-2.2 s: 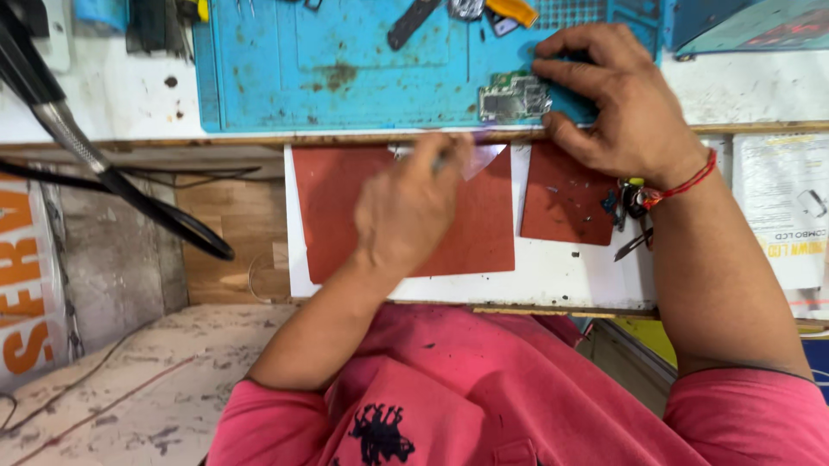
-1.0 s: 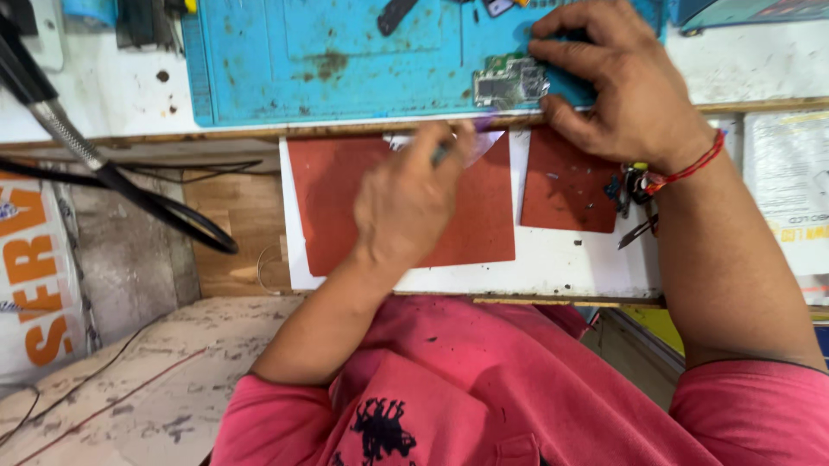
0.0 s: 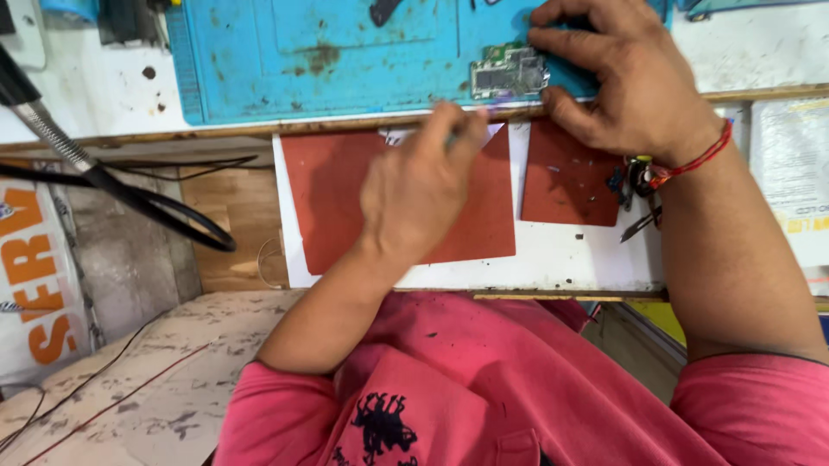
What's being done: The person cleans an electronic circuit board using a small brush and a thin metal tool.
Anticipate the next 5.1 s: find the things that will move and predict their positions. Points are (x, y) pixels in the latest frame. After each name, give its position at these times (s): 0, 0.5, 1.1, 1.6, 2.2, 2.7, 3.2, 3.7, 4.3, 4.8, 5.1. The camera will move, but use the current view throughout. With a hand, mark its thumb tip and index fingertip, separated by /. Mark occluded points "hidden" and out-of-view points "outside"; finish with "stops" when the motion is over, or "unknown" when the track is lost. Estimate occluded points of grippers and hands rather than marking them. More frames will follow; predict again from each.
small purple toothbrush: (490, 111) (480, 111) (457, 84) (468, 86) (499, 113) (488, 121) (462, 102) (470, 100) (484, 125) (468, 73) (479, 71)
left hand: (461, 132)/(475, 110) (449, 135)/(467, 103) (438, 131)/(460, 99) (446, 133)/(470, 100) (452, 147)/(477, 115) (445, 162)/(466, 120) (435, 156)/(454, 110) (432, 157)/(458, 104) (448, 175)/(468, 122) (447, 148)/(456, 100) (453, 141)/(460, 94)

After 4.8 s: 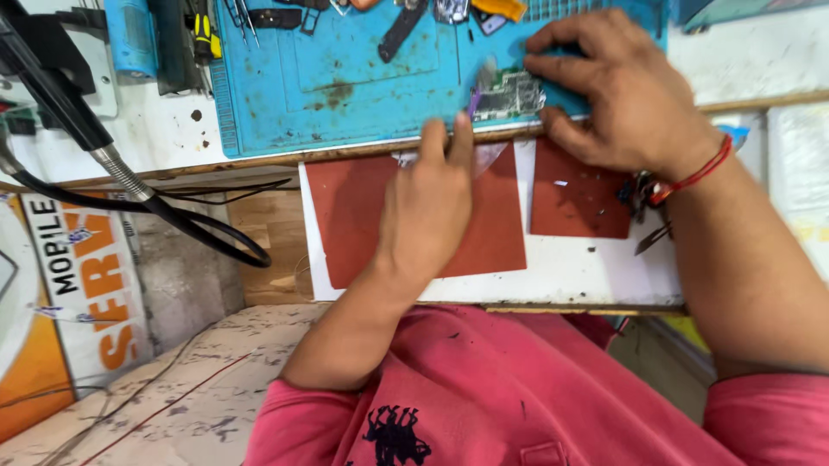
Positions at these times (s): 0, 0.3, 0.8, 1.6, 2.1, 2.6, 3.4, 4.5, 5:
small purple toothbrush: (471, 105) (481, 103) (485, 143) (477, 115) (517, 133) (515, 143) (476, 141) (470, 139) (471, 103)
left hand: (453, 174)/(461, 130) (458, 167)/(464, 124) (459, 187)/(466, 140) (460, 172)/(459, 133) (490, 169)/(491, 132) (475, 186)/(486, 140) (457, 195)/(470, 146) (450, 176)/(466, 143) (457, 160)/(470, 120)
right hand: (552, 118)/(530, 69) (550, 116)/(531, 68) (562, 108)/(544, 58) (557, 110)/(541, 61) (551, 113)/(535, 65) (554, 121)/(536, 70) (558, 125)/(542, 76) (562, 120)/(547, 68) (564, 117)/(548, 65)

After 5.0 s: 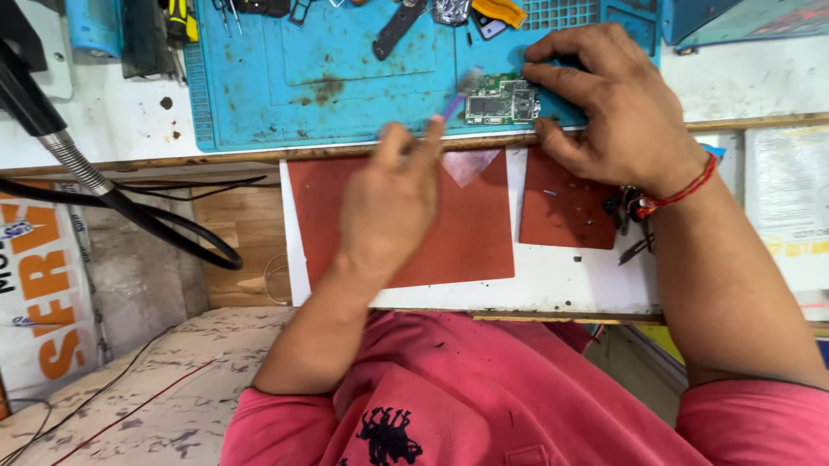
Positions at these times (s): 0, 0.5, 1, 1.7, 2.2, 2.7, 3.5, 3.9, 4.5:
small purple toothbrush: (449, 107) (490, 127) (487, 141) (469, 110) (459, 102) (464, 115) (487, 140) (467, 134) (428, 130)
left hand: (436, 165)/(449, 125) (444, 175)/(463, 132) (447, 184)/(469, 139) (443, 174)/(466, 125) (438, 169)/(455, 119) (445, 167)/(458, 121) (445, 185)/(466, 139) (433, 180)/(459, 144) (382, 138)/(426, 123)

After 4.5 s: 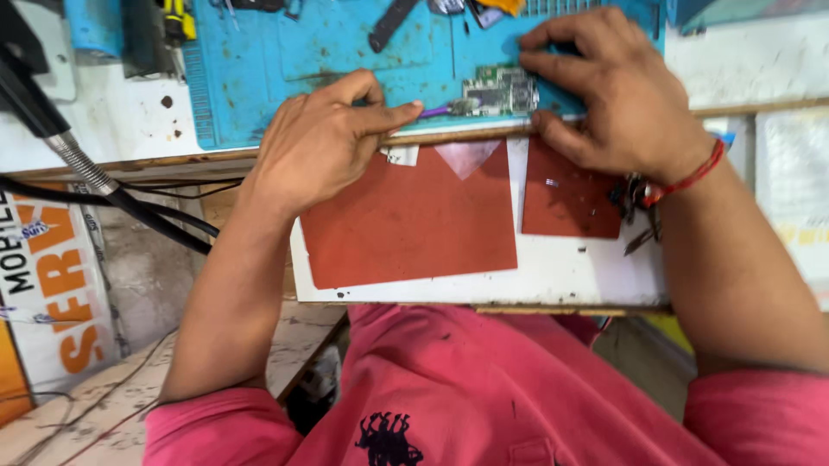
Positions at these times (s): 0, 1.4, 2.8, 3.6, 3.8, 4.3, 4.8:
small purple toothbrush: (431, 113) (468, 104) (469, 96) (476, 87) (456, 71) (459, 76) (473, 96)
left hand: (383, 120)/(429, 105) (426, 144)/(440, 101) (439, 150)/(457, 100) (446, 135)/(463, 97) (438, 124)/(452, 87) (444, 126)/(457, 88) (449, 137)/(462, 103)
right hand: (546, 115)/(528, 57) (535, 108)/(529, 53) (545, 106)/(537, 47) (548, 106)/(541, 46) (549, 106)/(538, 47) (548, 111)/(535, 51) (543, 113)/(533, 54)

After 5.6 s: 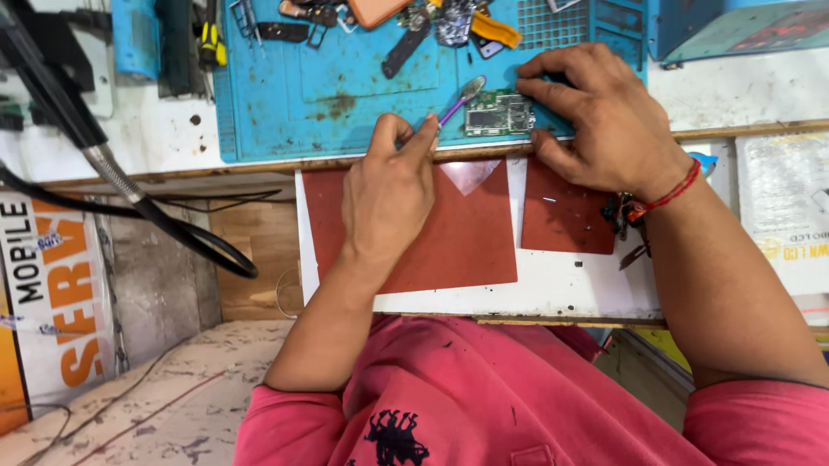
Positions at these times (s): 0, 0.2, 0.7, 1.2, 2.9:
small purple toothbrush: (448, 114) (478, 138) (483, 135) (496, 150) (471, 149)
left hand: (433, 159)/(446, 126) (444, 168)/(457, 139) (443, 165)/(456, 137) (453, 170)/(465, 145) (443, 177)/(463, 151)
right hand: (540, 137)/(521, 85) (542, 136)/(521, 85) (541, 134)/(527, 90) (541, 137)/(527, 91) (540, 139)/(540, 103)

